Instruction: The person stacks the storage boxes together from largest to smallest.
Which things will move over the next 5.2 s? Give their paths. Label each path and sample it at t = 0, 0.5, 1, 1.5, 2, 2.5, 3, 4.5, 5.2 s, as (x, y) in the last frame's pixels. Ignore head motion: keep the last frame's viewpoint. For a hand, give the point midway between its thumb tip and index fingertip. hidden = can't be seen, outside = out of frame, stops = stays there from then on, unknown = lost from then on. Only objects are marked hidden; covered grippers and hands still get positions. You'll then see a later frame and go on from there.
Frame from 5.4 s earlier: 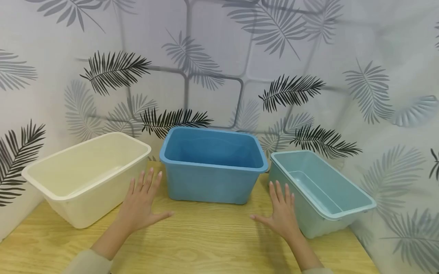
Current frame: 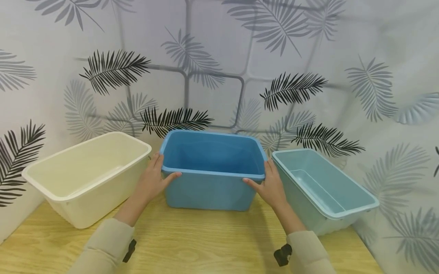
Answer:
large blue plastic storage box: (213, 170) (213, 173) (212, 175) (212, 177) (212, 179) (212, 181) (212, 183) (210, 189) (210, 191)
left hand: (177, 161) (176, 164) (175, 167) (174, 169) (173, 171) (173, 173) (172, 176) (169, 183) (168, 186)
right hand: (254, 167) (254, 170) (254, 173) (255, 175) (255, 178) (255, 180) (256, 182) (257, 189) (258, 192)

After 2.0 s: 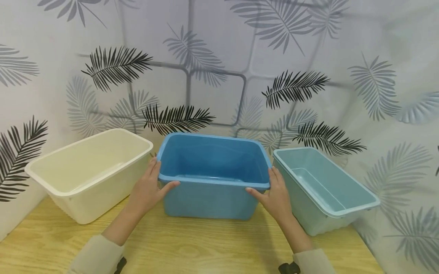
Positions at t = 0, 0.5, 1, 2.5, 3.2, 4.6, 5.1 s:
large blue plastic storage box: (213, 177) (214, 179) (214, 181) (212, 186) (211, 188) (208, 191) (208, 190)
left hand: (175, 169) (174, 171) (174, 174) (170, 181) (169, 183) (166, 187) (165, 185)
right hand: (256, 176) (257, 178) (257, 180) (258, 187) (259, 190) stops

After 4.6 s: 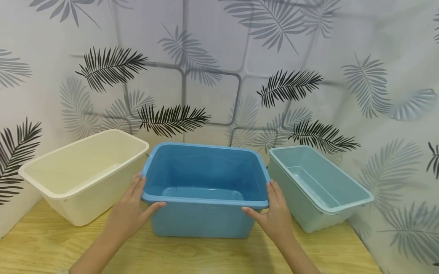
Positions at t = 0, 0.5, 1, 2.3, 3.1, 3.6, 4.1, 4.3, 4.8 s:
left hand: (162, 186) (161, 184) (162, 183) (262, 202) (298, 201) (295, 202) (291, 200) stops
right hand: (254, 191) (252, 189) (253, 187) (296, 196) (303, 198) (300, 196) (300, 197) (301, 198) (304, 201)

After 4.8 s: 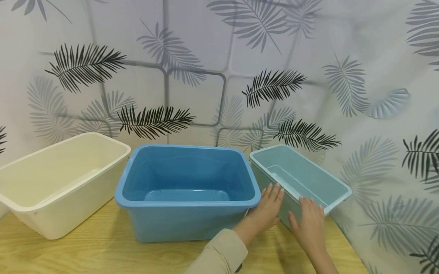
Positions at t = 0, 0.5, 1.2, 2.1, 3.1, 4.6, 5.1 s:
pale teal plastic storage box: (299, 185) (299, 187) (299, 189) (299, 193) (302, 196) (308, 201) (317, 199)
right hand: (290, 200) (295, 203) (299, 205) (311, 211) (323, 211) (330, 214) (344, 213)

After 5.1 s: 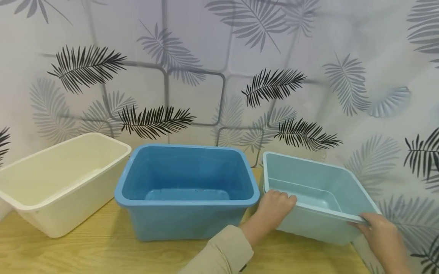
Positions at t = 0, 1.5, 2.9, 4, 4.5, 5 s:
pale teal plastic storage box: (317, 199) (326, 159) (275, 150) (231, 144) (214, 143) (202, 148)
left hand: (280, 197) (285, 154) (237, 153) (197, 151) (181, 152) (167, 156)
right hand: (345, 213) (361, 171) (318, 159) (274, 153) (261, 153) (247, 157)

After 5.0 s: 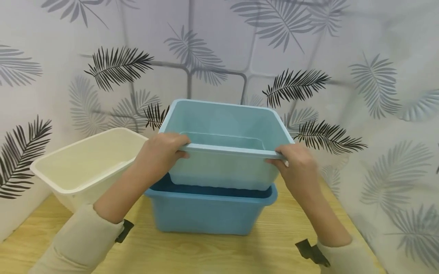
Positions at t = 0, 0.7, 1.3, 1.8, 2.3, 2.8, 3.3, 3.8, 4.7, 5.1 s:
pale teal plastic storage box: (225, 146) (218, 157) (215, 161) (213, 166) (212, 169) (210, 171) (209, 172) (211, 173) (214, 172) (215, 171)
left hand: (192, 153) (186, 166) (186, 174) (185, 180) (183, 184) (183, 183) (185, 185) (186, 187) (180, 176) (140, 173)
right hand: (269, 156) (260, 170) (257, 177) (253, 184) (251, 187) (249, 188) (248, 191) (248, 193) (245, 186) (203, 189)

